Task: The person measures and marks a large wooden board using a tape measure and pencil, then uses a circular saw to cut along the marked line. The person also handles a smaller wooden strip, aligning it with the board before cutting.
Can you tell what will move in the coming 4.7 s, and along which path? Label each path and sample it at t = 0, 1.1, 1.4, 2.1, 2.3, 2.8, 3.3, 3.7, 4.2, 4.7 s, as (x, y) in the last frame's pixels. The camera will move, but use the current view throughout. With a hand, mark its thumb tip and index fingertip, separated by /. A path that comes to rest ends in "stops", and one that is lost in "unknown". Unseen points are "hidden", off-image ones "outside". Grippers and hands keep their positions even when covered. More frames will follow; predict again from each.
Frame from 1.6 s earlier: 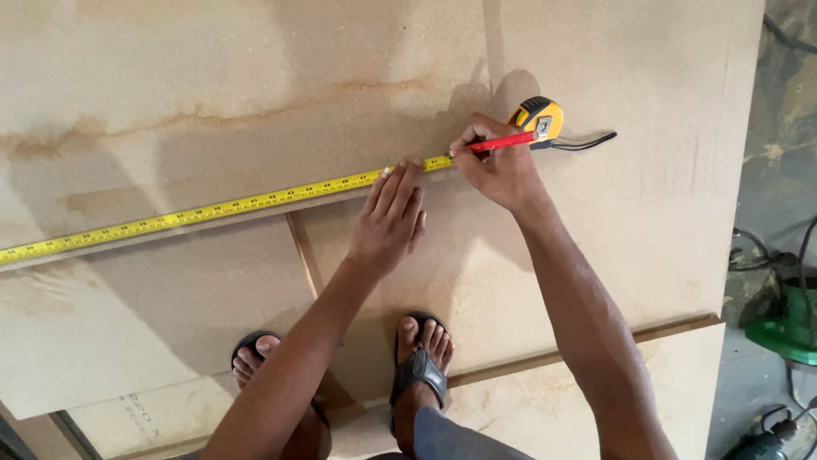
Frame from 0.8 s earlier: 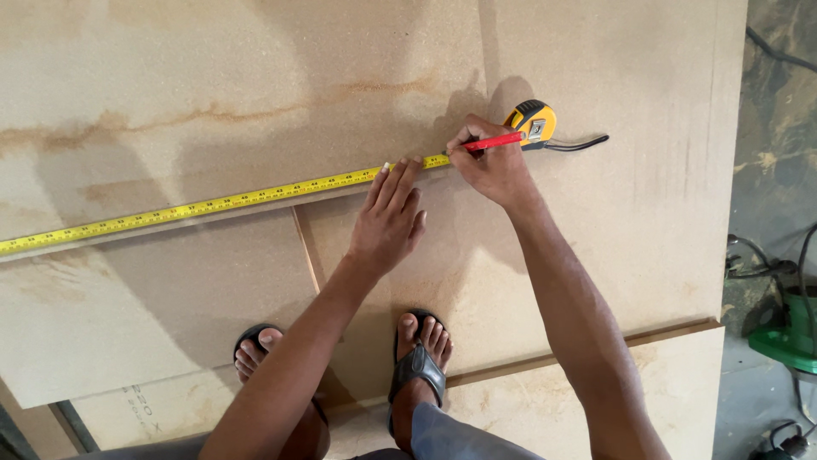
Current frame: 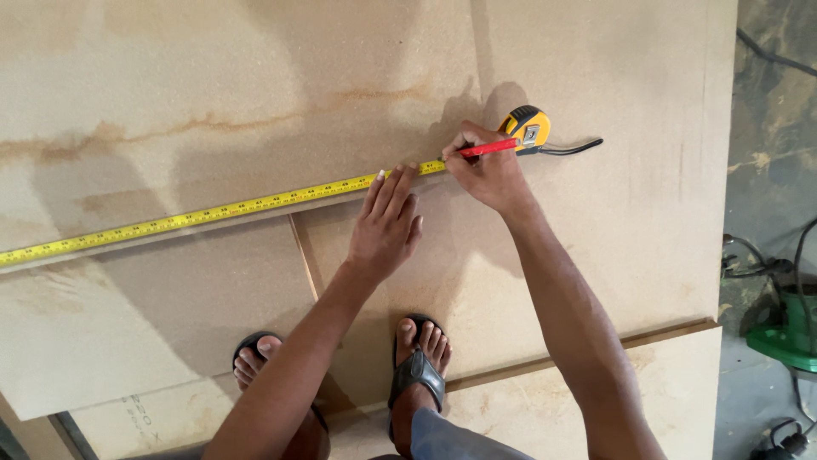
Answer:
red pencil: (485, 148) (485, 145) (486, 147) (485, 146) (484, 146) (483, 146) (484, 144) (487, 139) (484, 132) (460, 141)
right hand: (448, 154)/(457, 154) (448, 149)/(456, 150) (451, 149)/(453, 149) (450, 149)/(453, 149) (448, 150)/(454, 151) (447, 150)/(453, 151) (446, 147)/(452, 147) (453, 133)/(448, 128) (450, 124)/(443, 117) (459, 103)/(449, 91)

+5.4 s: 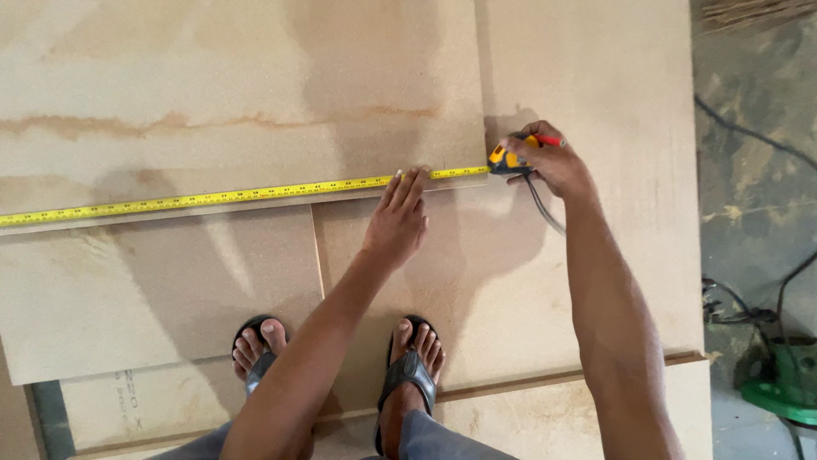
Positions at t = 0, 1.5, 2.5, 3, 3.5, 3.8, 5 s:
yellow and black tape measure: (512, 155) (239, 119) (230, 52) (110, 18) (49, 15) outside outside
red pencil: (548, 139) (379, 72) outside outside outside outside outside
left hand: (429, 214)/(416, 193) outside outside outside outside outside (165, 73)/(138, 22)
right hand: (507, 142)/(518, 142) (335, 94)/(333, 70) (340, 20)/(347, 23) outside outside outside outside

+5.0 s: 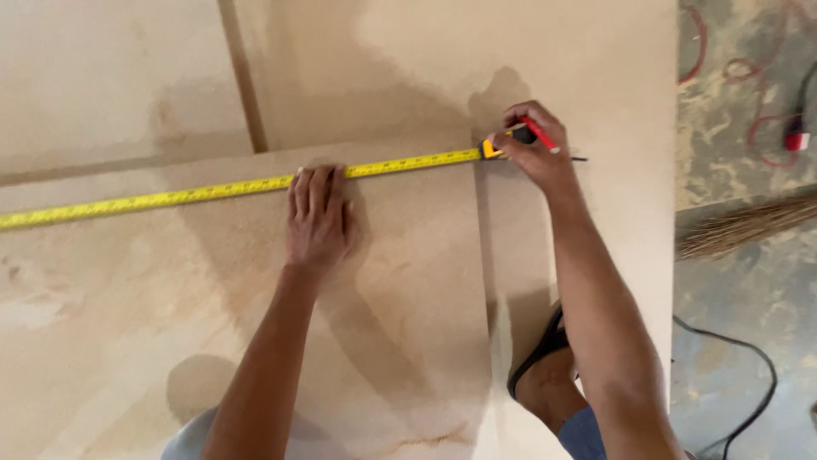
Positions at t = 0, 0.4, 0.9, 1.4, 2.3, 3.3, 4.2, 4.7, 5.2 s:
red pencil: (540, 134) (532, 139) (467, 156) (473, 154) (453, 155) (451, 156) (451, 155) (454, 156) (457, 150)
left hand: (350, 202)/(339, 165) (358, 206)/(350, 168) (361, 212)/(353, 174) (365, 210)/(356, 172) (381, 220)/(369, 180) (379, 218)/(368, 180) (378, 210)/(368, 171) (380, 208)/(371, 168) (380, 203)/(372, 163)
right hand: (492, 137)/(507, 122) (507, 120)/(512, 107) (435, 160)/(436, 157) (441, 162)/(442, 162) (422, 165)/(427, 164) (422, 163)/(426, 163) (422, 163)/(425, 161) (423, 160)/(426, 158) (427, 155)/(428, 154)

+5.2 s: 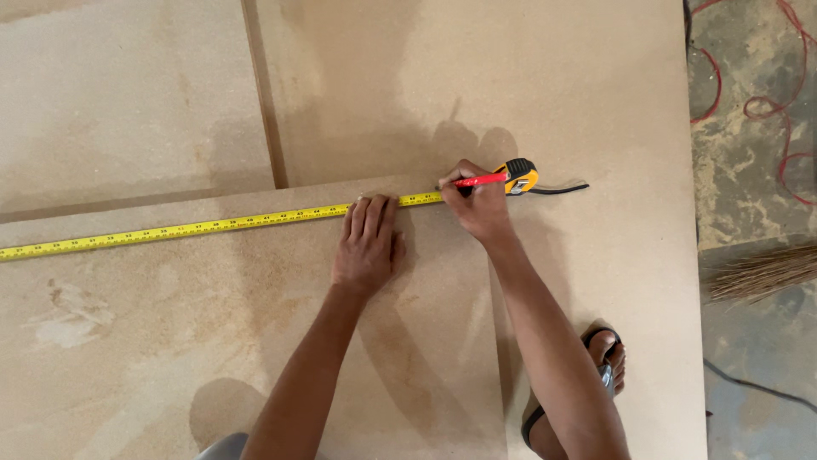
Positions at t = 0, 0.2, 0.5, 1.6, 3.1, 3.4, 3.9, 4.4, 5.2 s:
yellow and black tape measure: (520, 176) (520, 176) (520, 176) (520, 176) (365, 364) (346, 426) outside (491, 374) (503, 325)
red pencil: (476, 180) (477, 183) (473, 183) (467, 177) outside outside outside (489, 436) (542, 341)
left hand: (401, 237)/(391, 199) (402, 235)/(393, 197) (402, 235)/(393, 197) (398, 237)/(391, 199) (209, 397)/(191, 378) (175, 448)/(160, 427) (235, 443)/(232, 423) (275, 348)/(266, 324) (279, 300)/(273, 274)
right hand: (446, 186)/(448, 186) (448, 185)/(448, 184) (449, 187)/(449, 185) (452, 169)/(444, 161) (387, 312)/(393, 300) (369, 353)/(376, 345) (426, 452)/(433, 439) (505, 332)/(519, 334) (513, 298)/(520, 296)

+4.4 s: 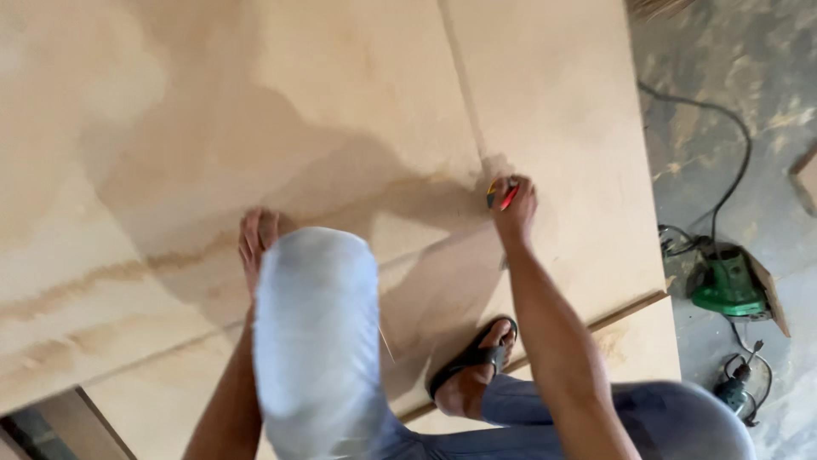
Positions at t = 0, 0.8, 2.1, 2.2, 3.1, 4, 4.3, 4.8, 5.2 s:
yellow and black tape measure: (498, 193) (510, 162) (577, 157) stops
red pencil: (508, 197) (578, 130) stops
large water-stained wooden board: (217, 147) (217, 147) (159, 73) (158, 69) (194, 73) stops
left hand: (290, 234)/(276, 209) (283, 182)/(271, 156) (121, 185)/(105, 172) (121, 181)/(105, 168) (198, 153)/(160, 141) (295, 132)/(264, 107) (294, 134)/(263, 109) (294, 130)/(264, 105) (286, 126)/(258, 101)
right hand: (502, 176)/(515, 178) (502, 142)/(508, 139) (411, 110)/(423, 88) (410, 107)/(422, 84) (398, 98)/(412, 75) (403, 90)/(411, 70) stops

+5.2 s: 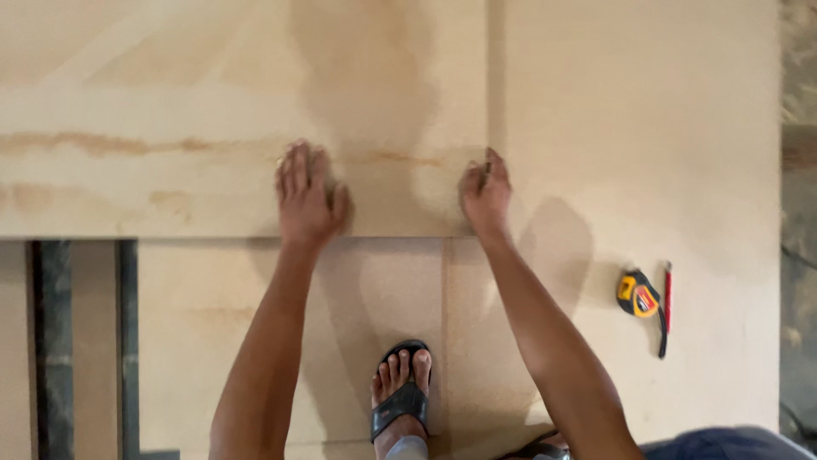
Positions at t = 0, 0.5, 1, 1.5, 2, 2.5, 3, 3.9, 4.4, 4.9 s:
narrow brown wooden strip: (94, 351) (94, 351) (94, 351) (51, 416) (75, 397) (176, 257) (320, 61) (426, 75) (458, 85) (451, 114)
left hand: (339, 185)/(317, 150) (343, 180)/(317, 140) (75, 298)/(35, 306) (103, 315)/(27, 307) outside (199, 366)/(136, 382) (365, 61)/(289, 12) (456, 136)/(436, 75) (487, 159)/(471, 95) (419, 132)/(405, 91)
right hand: (478, 168)/(491, 151) (503, 162)/(514, 144) (483, 176)/(504, 160) (466, 196)/(492, 181) (509, 190)/(537, 174) (486, 162)/(511, 136) (485, 152)/(513, 134) (492, 159)/(513, 142) (498, 160)/(520, 145) (505, 171)/(509, 160)

